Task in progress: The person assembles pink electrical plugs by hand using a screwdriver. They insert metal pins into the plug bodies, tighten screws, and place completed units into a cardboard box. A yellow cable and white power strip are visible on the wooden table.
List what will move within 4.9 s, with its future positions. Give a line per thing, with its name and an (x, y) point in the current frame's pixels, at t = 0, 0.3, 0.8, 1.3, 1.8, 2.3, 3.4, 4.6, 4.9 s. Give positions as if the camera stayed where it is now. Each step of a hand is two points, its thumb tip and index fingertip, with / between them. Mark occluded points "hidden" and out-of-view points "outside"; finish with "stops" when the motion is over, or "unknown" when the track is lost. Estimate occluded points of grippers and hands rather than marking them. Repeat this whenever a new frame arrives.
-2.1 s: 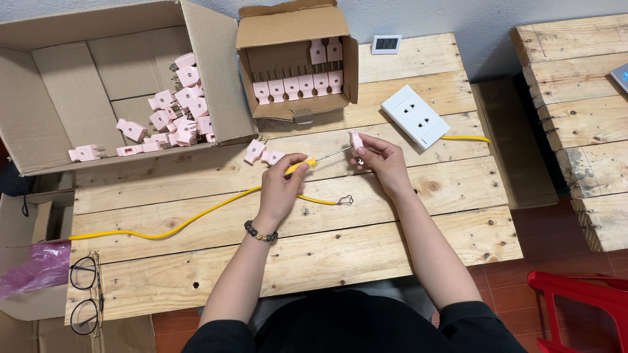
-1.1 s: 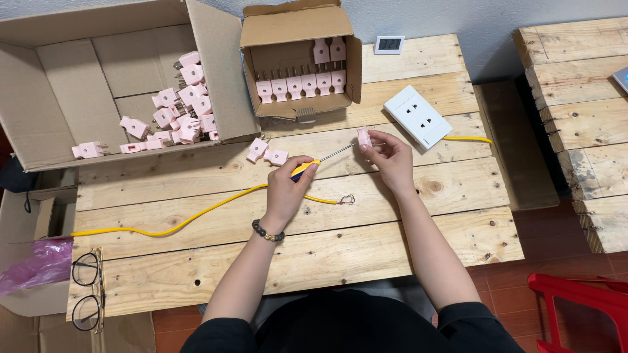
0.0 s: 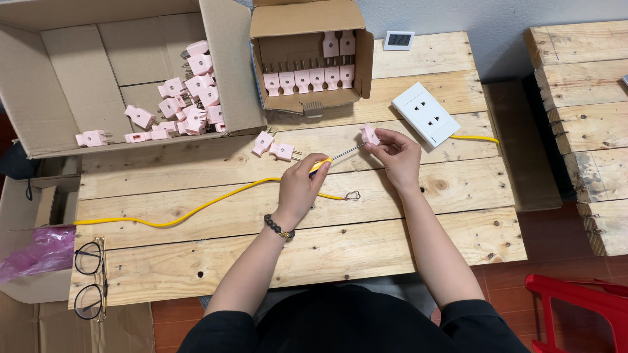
left hand: (328, 162)/(326, 157) (327, 163)/(326, 157) (326, 166)/(326, 156) (325, 166)/(329, 157) (320, 160)/(322, 150) (316, 159)/(320, 150) (315, 158)/(319, 150) (323, 163)/(322, 157) (325, 163)/(325, 160)
right hand: (361, 143)/(375, 127) (367, 139)/(378, 126) (384, 135)/(372, 132) (378, 138)/(369, 134) (372, 142)/(373, 132) (371, 141)/(373, 131) (367, 141)/(369, 131) stops

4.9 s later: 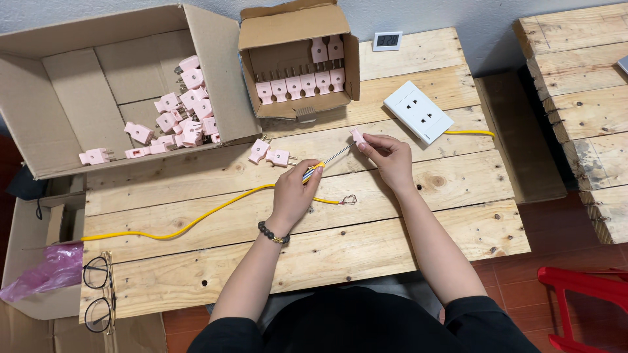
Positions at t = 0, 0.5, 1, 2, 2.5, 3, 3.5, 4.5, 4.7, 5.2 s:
yellow and blue screwdriver: (322, 165) (318, 163) (328, 167) (332, 168) (335, 166) (337, 165) (336, 161) (327, 163) stops
metal plug pin: hidden hidden hidden hidden hidden hidden (351, 168) (351, 168) (350, 170) (368, 140)
left hand: (319, 167)/(320, 164) (316, 166)/(318, 157) (325, 173)/(330, 162) (330, 175)/(335, 162) (331, 175)/(337, 161) (332, 177)/(339, 163) (331, 173)/(337, 159) (322, 168)/(330, 156) (324, 169)/(330, 156) (322, 171)/(315, 151)
right hand: (357, 143)/(363, 132) (356, 143)/(369, 123) (354, 144)/(372, 119) (355, 143)/(375, 118) (354, 142)/(372, 123) (354, 143)/(369, 128) (356, 142)/(368, 127) (355, 172)/(350, 164) (354, 172)/(351, 166) (371, 137)/(372, 134)

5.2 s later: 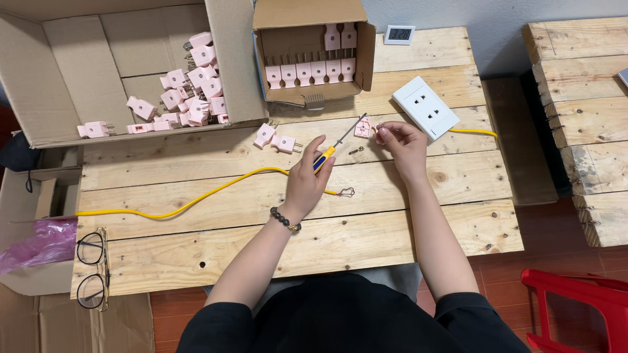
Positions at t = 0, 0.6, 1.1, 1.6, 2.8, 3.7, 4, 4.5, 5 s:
yellow and blue screwdriver: (335, 147) (335, 152) (334, 154) (333, 155) (330, 154) (328, 155) (307, 132) (321, 141) (322, 141)
metal plug pin: (376, 130) (378, 133) (375, 137) (373, 141) (370, 142) (369, 141) (376, 131) stops
left hand: (330, 158)/(324, 137) (329, 160)/(333, 150) (330, 161)/(333, 151) (328, 160)/(331, 147) (324, 155)/(329, 147) (321, 151)/(325, 148) (303, 150)/(310, 145) (323, 164)/(325, 153) (336, 187)/(333, 184)

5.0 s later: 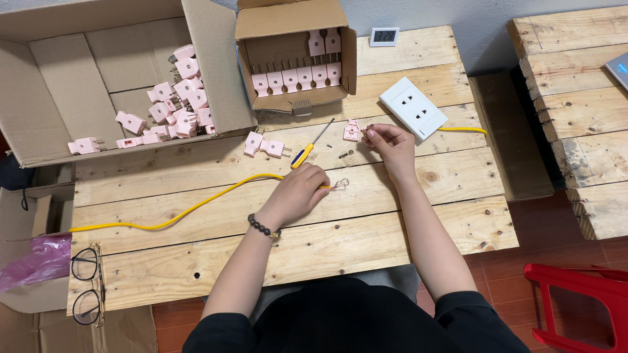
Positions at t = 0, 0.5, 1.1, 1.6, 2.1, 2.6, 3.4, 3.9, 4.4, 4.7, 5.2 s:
metal plug pin: (364, 133) (356, 145) (351, 148) (349, 153) (342, 162) (336, 163) (334, 163) (334, 165) (333, 161) (332, 166) (329, 171)
left hand: (328, 191)/(325, 188) (331, 179)/(345, 168) (328, 173)/(342, 162) (327, 171)/(340, 160) (332, 168)/(335, 162) (328, 166)/(327, 168) (326, 167)/(325, 169) (326, 167)/(325, 170) (328, 163)/(327, 167) (309, 160)/(307, 155) (302, 165)/(302, 146)
right hand: (366, 128)/(367, 123) (357, 139)/(358, 135) (353, 145)/(356, 142) (351, 150)/(353, 146) (343, 160)/(346, 155) (338, 165)/(341, 160) (336, 161)/(336, 155) (333, 166)/(334, 162) (337, 163)/(339, 157) (334, 167)/(336, 158) (329, 175)/(330, 164)

